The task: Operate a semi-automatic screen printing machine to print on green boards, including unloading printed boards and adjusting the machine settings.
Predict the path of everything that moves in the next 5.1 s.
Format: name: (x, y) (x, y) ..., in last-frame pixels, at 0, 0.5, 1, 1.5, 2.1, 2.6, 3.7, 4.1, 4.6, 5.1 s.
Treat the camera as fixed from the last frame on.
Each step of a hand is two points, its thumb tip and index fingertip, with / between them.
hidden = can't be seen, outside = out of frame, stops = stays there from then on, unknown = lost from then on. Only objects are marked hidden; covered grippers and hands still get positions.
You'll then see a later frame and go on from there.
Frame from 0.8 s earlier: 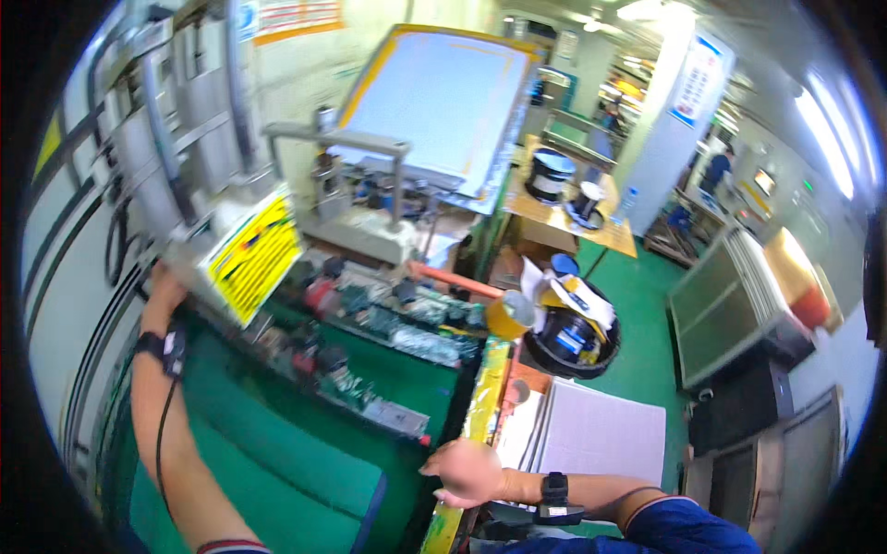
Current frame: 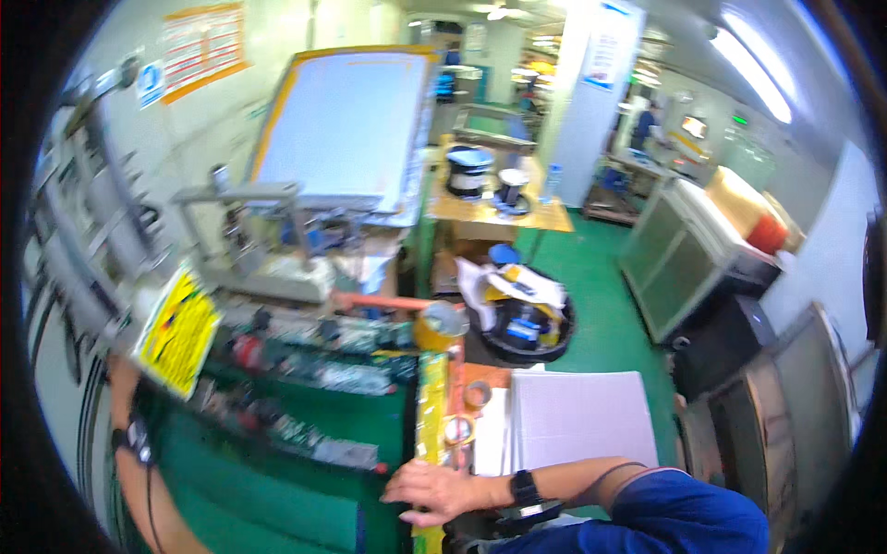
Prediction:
long metal squeegee with green blade: (252, 418) (252, 418) (252, 418) (252, 418) (252, 418) (252, 418) (252, 418) (264, 417) (308, 438) (320, 428)
left hand: (132, 344)/(128, 337) (133, 346)/(132, 337) (130, 332)/(127, 327) (129, 349)/(125, 353) (247, 368)/(214, 383) outside unknown
right hand: (405, 515)/(389, 497) (407, 513)/(390, 497) (415, 507)/(394, 492) (411, 502)/(397, 489) (497, 494)/(488, 483) outside (414, 512)/(414, 494) (334, 441)/(362, 413) (408, 460)/(429, 418) (358, 447)/(376, 419)

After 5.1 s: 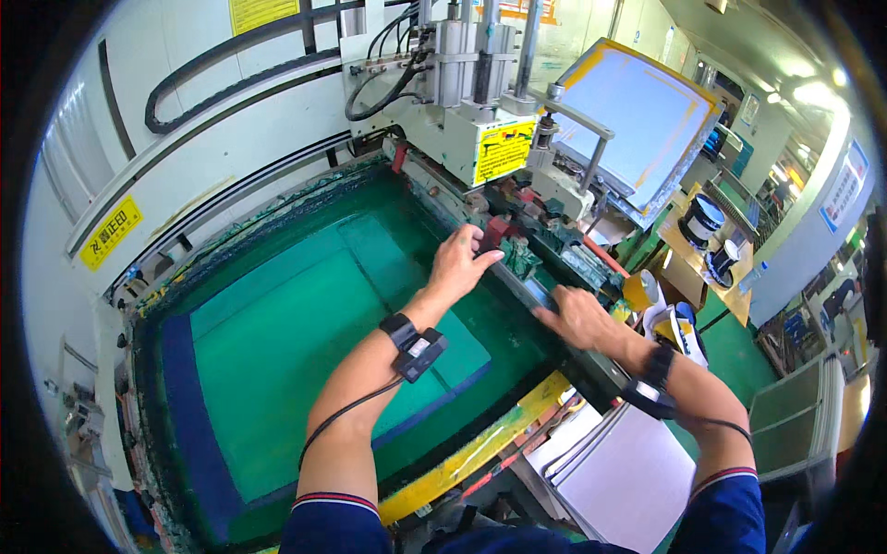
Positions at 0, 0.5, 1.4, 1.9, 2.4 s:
long metal squeegee with green blade: (518, 288) (551, 314) (607, 378) (662, 349) (477, 200)
left hand: (501, 255)/(482, 238) (501, 249)/(484, 235) (499, 244)/(482, 232) (662, 357)/(678, 313) (581, 221)/(526, 216)
right hand: (544, 313)/(567, 309) (560, 337)/(586, 327) (640, 423)/(659, 407) (707, 392)/(727, 364) (752, 348)/(777, 318)

